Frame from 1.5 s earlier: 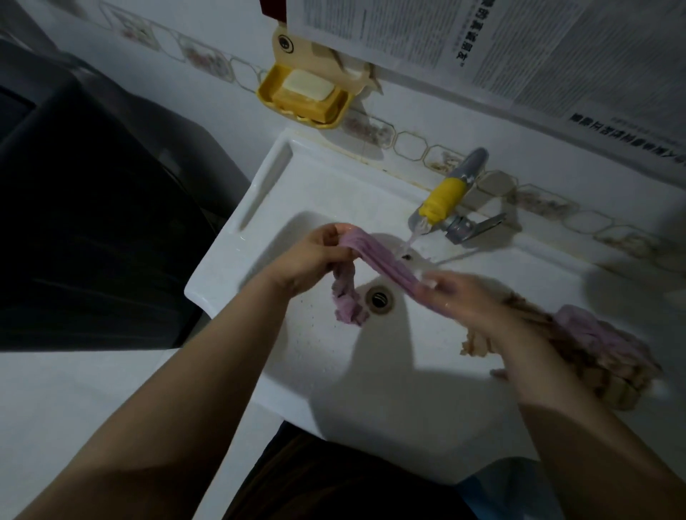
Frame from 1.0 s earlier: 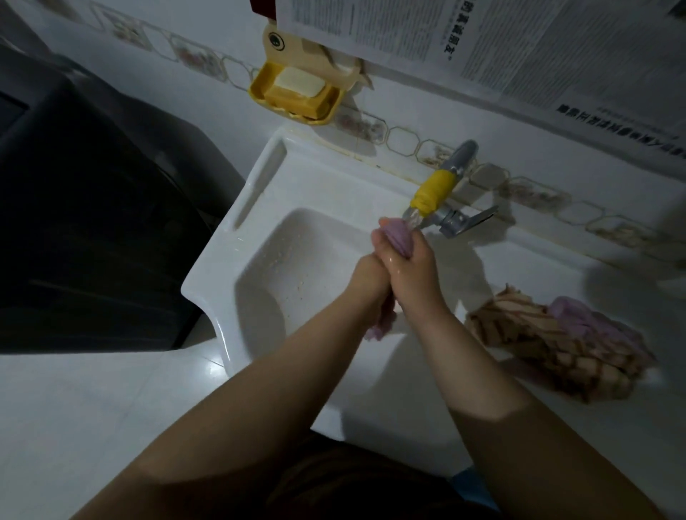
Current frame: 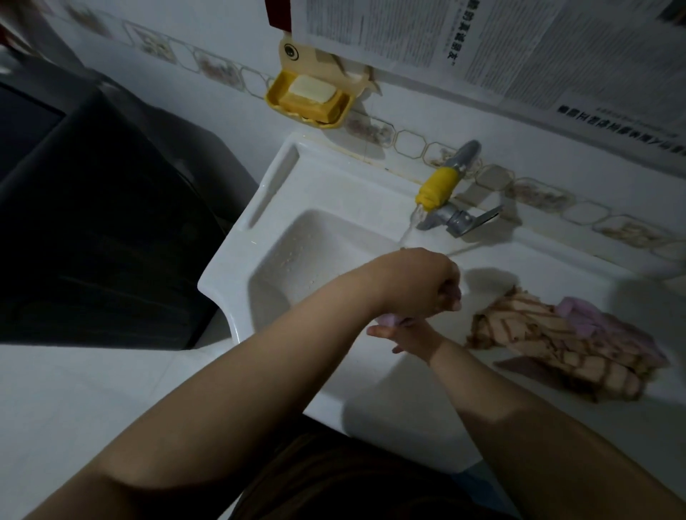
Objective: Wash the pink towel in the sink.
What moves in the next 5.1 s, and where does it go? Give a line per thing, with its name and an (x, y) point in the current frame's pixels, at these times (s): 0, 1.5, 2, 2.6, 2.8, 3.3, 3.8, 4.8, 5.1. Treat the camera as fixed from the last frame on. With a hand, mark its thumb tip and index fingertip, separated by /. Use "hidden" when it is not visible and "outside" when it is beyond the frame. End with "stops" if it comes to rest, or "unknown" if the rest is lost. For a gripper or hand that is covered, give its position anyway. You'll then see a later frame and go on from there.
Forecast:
pink towel: (394, 318) (393, 243) (389, 242) (397, 243) (417, 270) (405, 255) (390, 297) (343, 299) (364, 302)
left hand: (454, 293)/(449, 288) (357, 227)/(366, 246) unknown
right hand: (366, 331)/(370, 322) (408, 220)/(412, 221) (366, 237)/(360, 231) (408, 195)/(391, 206) (448, 221)/(433, 241) (443, 230)/(450, 233) (389, 270)/(387, 290) (387, 323)/(375, 241) (386, 302)/(393, 271)

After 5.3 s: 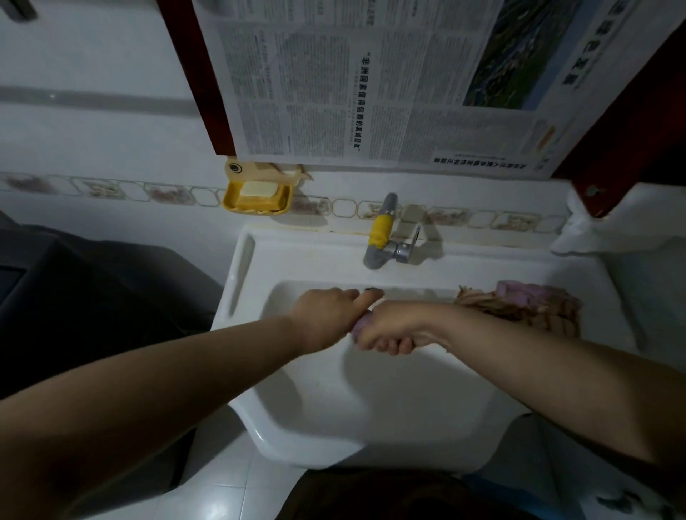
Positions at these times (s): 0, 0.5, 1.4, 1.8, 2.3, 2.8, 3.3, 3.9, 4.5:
pink towel: (361, 325) (357, 310) (368, 303) (363, 331) (351, 334) (391, 333) (413, 309) (418, 310) (385, 305)
left hand: (357, 313)/(379, 281) (341, 326)/(333, 338) (364, 298)/(379, 278) (354, 309)/(366, 292) (373, 316)/(371, 343) (410, 367)/(396, 353) (419, 305)/(409, 285) (425, 298)/(420, 277) (379, 292)/(376, 272)
right hand: (360, 345)/(367, 342) (361, 335)/(370, 296) (356, 324)/(365, 325) (340, 330)/(369, 333) (362, 335)/(358, 287) (404, 316)/(399, 308) (399, 335)/(414, 326) (400, 347)/(402, 335) (373, 343)/(361, 325)

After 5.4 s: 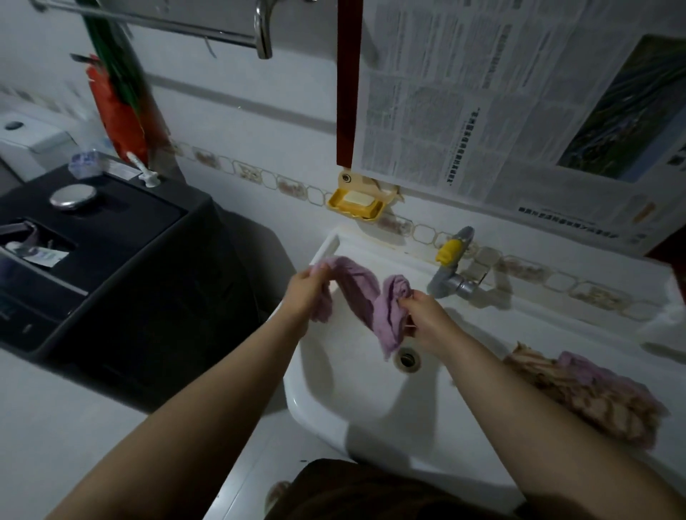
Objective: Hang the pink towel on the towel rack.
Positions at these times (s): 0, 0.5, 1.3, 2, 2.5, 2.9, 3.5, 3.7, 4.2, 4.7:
pink towel: (370, 300) (344, 253) (196, 157) (123, 127) (111, 38) (126, 68) (119, 60) (139, 66) (130, 67) (335, 168)
left hand: (329, 263)/(337, 279) (320, 236)/(336, 255) (213, 120)/(219, 129) (176, 110)/(173, 107) outside outside/(131, 2) (137, 15)/(144, 16) (145, 26)/(151, 15) (163, 49)/(163, 23) (295, 194)/(307, 182)
right hand: (396, 299)/(388, 301) (376, 218)/(358, 227) (284, 142)/(283, 143) (184, 85)/(193, 83) (185, 1)/outside (202, 14)/(224, 37) (210, 31)/(228, 33) (221, 40)/(252, 42) (228, 64)/(240, 38) (314, 198)/(317, 191)

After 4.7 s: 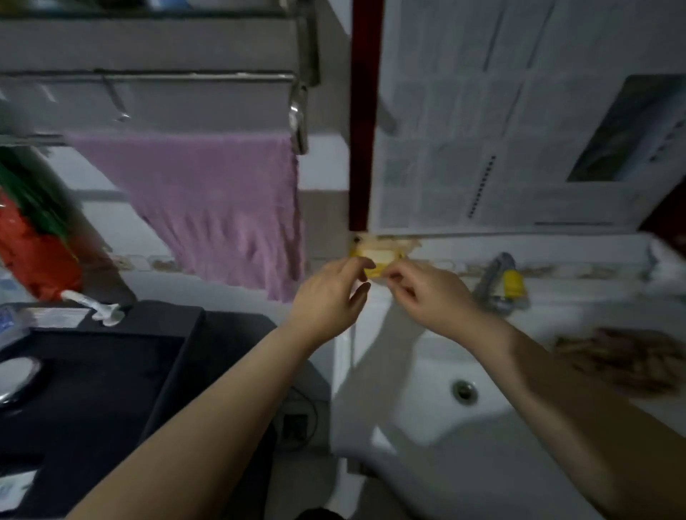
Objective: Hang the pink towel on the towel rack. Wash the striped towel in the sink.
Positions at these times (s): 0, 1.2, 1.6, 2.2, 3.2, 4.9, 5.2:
beige and brown striped towel: (595, 359) (625, 348) (646, 335) (546, 352) (546, 322) (545, 351) (543, 360)
chrome faucet lever: hidden (551, 290) (551, 290) (499, 297) (503, 301) (517, 292) (517, 292)
left hand: (366, 283)/(371, 265) (513, 365)/(513, 367) (584, 319)/(567, 321) (486, 335)/(501, 332) (499, 314)/(507, 311) (479, 305)/(495, 314) (478, 309)/(498, 317)
right hand: (389, 280)/(382, 271) (597, 358)/(597, 348) (586, 297)/(592, 300) (496, 279)/(496, 290) (506, 288)/(498, 302) (482, 294)/(484, 317) (482, 296)/(485, 319)

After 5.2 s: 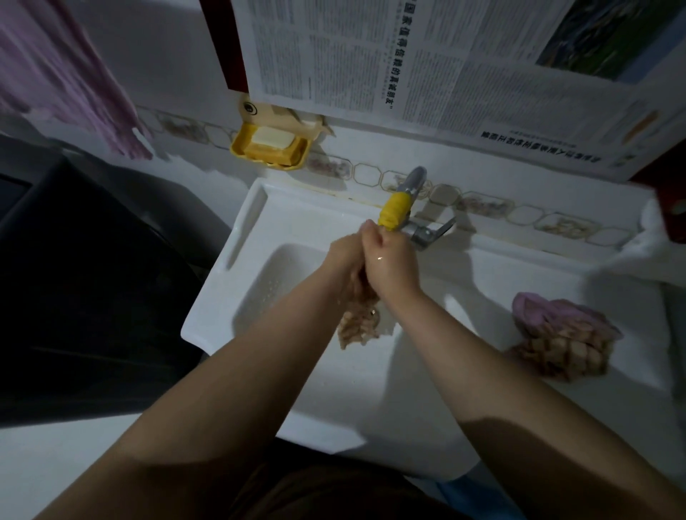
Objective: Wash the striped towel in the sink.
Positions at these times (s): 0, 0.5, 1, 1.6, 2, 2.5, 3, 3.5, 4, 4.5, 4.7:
beige and brown striped towel: (360, 316) (357, 308) (374, 305) (370, 290) (388, 269) (368, 300) (407, 288) (367, 307) (375, 282) (366, 278) (381, 294)
left hand: (368, 237)/(381, 251) (349, 241)/(368, 258) (380, 231)/(390, 248) (378, 247)/(390, 259) (374, 225)/(362, 250) (374, 228)/(385, 239) (375, 237)/(362, 255) (373, 231)/(385, 252) (363, 206)/(392, 223) (347, 228)/(357, 257) (379, 234)/(393, 263)
right hand: (365, 221)/(359, 250) (355, 237)/(359, 267) (383, 217)/(379, 236) (375, 245)/(369, 267) (399, 226)/(392, 241) (373, 221)/(371, 251) (398, 226)/(391, 241) (373, 227)/(367, 255) (362, 240)/(358, 261) (395, 226)/(387, 243) (380, 224)/(379, 246)

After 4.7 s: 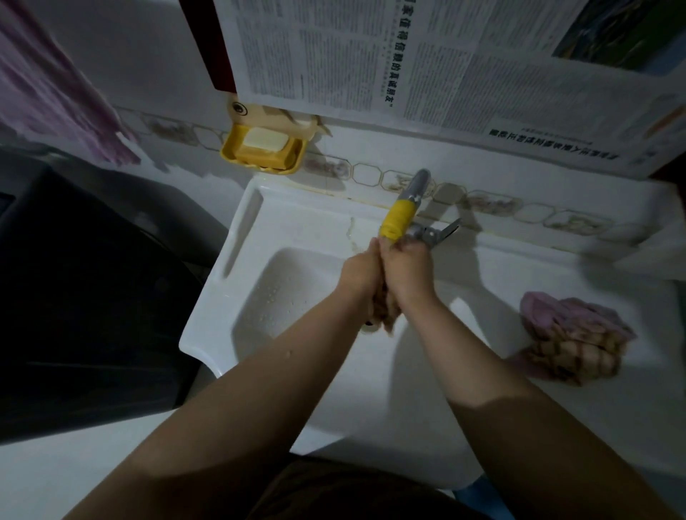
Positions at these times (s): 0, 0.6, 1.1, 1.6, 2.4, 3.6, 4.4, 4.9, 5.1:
beige and brown striped towel: (384, 303) (371, 314) (367, 294) (362, 296) (372, 303) (386, 299) (373, 283) (370, 274) (365, 268)
left hand: (381, 240)/(396, 270) (379, 251)/(390, 268) (376, 242)/(375, 266) (361, 229)/(378, 257) (383, 250)/(390, 280) (381, 243)/(392, 263) (369, 264)/(377, 279) (344, 261)/(346, 278) (334, 235)/(333, 236)
right hand: (382, 230)/(381, 255) (383, 241)/(376, 264) (375, 259)/(374, 282) (367, 240)/(374, 273) (391, 236)/(380, 255) (384, 233)/(383, 250) (391, 227)/(396, 242) (394, 253)/(386, 245) (382, 284)/(378, 268)

